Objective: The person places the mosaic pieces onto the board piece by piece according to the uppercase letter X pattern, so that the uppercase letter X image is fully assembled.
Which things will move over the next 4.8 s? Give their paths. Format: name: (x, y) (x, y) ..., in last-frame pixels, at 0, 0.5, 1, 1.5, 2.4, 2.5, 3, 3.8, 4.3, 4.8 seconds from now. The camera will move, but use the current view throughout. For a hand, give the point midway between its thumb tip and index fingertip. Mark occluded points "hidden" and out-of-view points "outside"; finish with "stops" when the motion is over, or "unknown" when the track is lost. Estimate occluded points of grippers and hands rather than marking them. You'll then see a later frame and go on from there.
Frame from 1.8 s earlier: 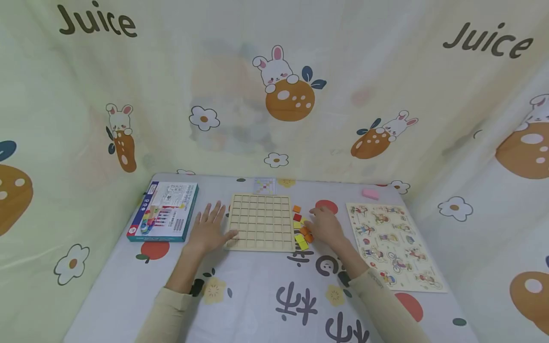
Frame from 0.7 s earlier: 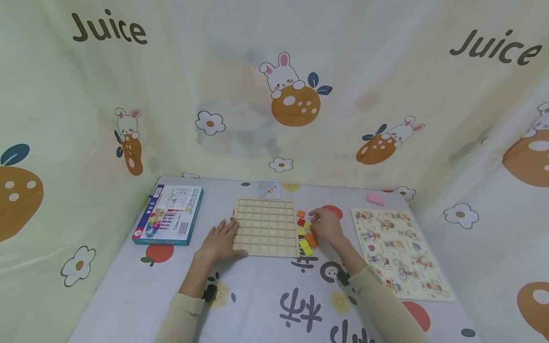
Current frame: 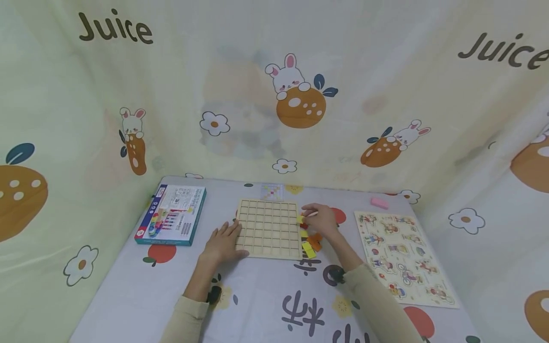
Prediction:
yellow mosaic tile: (300, 219) (290, 215) (275, 212) (264, 211) (251, 210) stops
small metal tweezers: (311, 215) (299, 209) (285, 206) (272, 205) (259, 204) (259, 204) (263, 204) (291, 206) (303, 215) (310, 226)
right hand: (311, 212) (300, 208) (286, 205) (275, 204) (263, 204) (263, 205) (267, 203) (292, 205) (305, 214) (313, 225)

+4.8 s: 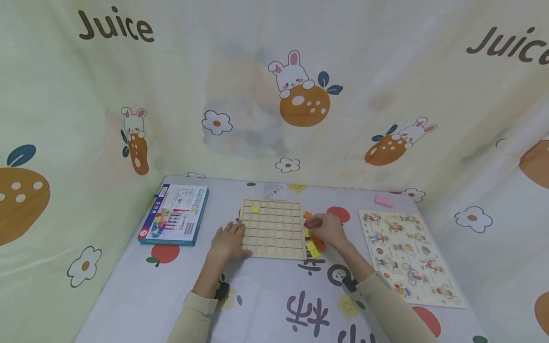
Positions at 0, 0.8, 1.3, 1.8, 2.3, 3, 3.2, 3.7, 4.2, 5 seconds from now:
yellow mosaic tile: (307, 232) (307, 232) (304, 222) (288, 219) (276, 218) (264, 217) stops
small metal tweezers: (314, 225) (315, 226) (314, 216) (297, 213) (284, 212) (273, 209) (270, 209) (271, 210) (289, 208) (313, 217)
right hand: (317, 225) (316, 227) (314, 215) (298, 211) (285, 210) (275, 210) (273, 210) (274, 211) (292, 209) (316, 217)

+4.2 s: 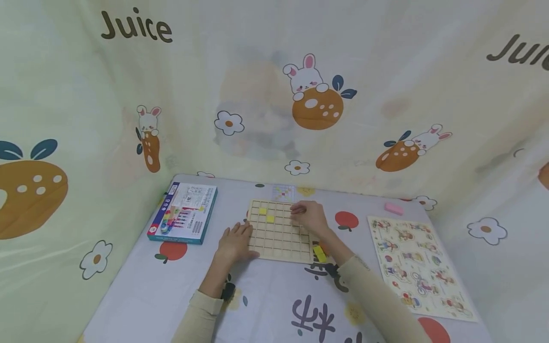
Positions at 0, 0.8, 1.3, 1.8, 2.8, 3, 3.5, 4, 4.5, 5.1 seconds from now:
red mosaic tile: (314, 227) (314, 227) (315, 227) (310, 222) (282, 225) stops
small metal tweezers: (298, 211) (321, 221) (323, 223) (320, 218) (292, 220) (288, 220) (286, 221) (288, 222) (306, 222) (320, 235)
right hand: (300, 211) (324, 221) (325, 224) (321, 218) (293, 219) (290, 220) (288, 222) (290, 225) (306, 221) (322, 235)

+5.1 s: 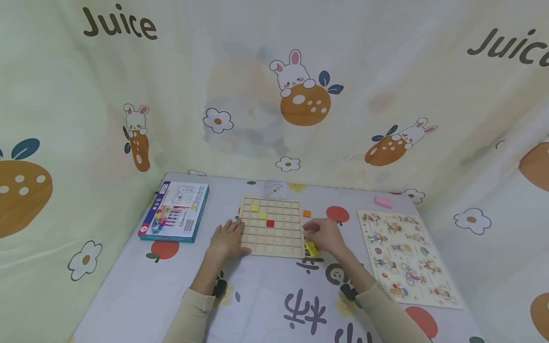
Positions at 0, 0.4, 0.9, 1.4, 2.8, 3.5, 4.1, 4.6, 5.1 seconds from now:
yellow mosaic tile: (310, 245) (310, 245) (309, 244) (309, 235) (278, 232) stops
small metal tweezers: (311, 231) (315, 240) (317, 238) (320, 229) (288, 225) (309, 234) (317, 247) (320, 247) (321, 245)
right hand: (313, 230) (317, 242) (319, 239) (318, 228) (289, 226) (309, 234) (320, 250) (322, 249) (321, 244)

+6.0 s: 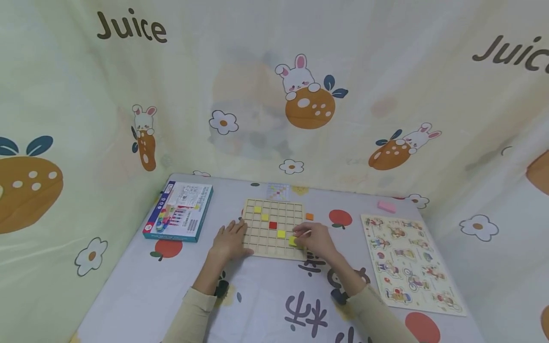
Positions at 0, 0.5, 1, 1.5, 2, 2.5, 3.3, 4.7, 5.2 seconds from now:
orange mosaic tile: (310, 216) (310, 216) (310, 216) (310, 216) (308, 217) (310, 216) (294, 213) (290, 213) (290, 213)
small metal tweezers: (303, 235) (298, 236) (299, 236) (315, 221) (317, 214) (320, 212) (304, 208) (302, 209) (321, 219)
right hand: (302, 234) (300, 236) (300, 236) (317, 220) (320, 213) (321, 212) (305, 206) (303, 208) (322, 219)

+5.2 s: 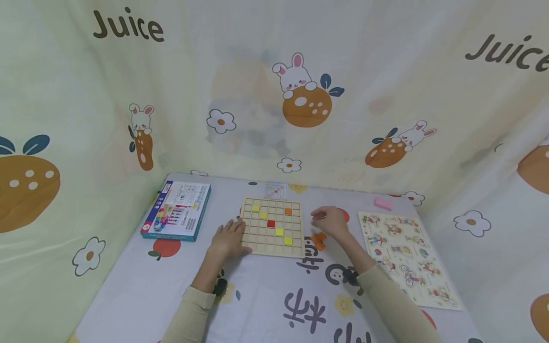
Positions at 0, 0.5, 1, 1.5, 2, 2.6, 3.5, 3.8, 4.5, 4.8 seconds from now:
orange mosaic tile: (322, 235) (322, 235) (319, 235) (312, 226) (300, 222) (287, 218) (280, 217) stops
small metal tweezers: (318, 217) (325, 230) (326, 229) (323, 222) (310, 217) (296, 212) (288, 210) (288, 210) (305, 218) (312, 227)
right hand: (320, 217) (329, 233) (329, 229) (322, 219) (310, 215) (297, 211) (290, 210) (290, 212) (306, 218) (313, 227)

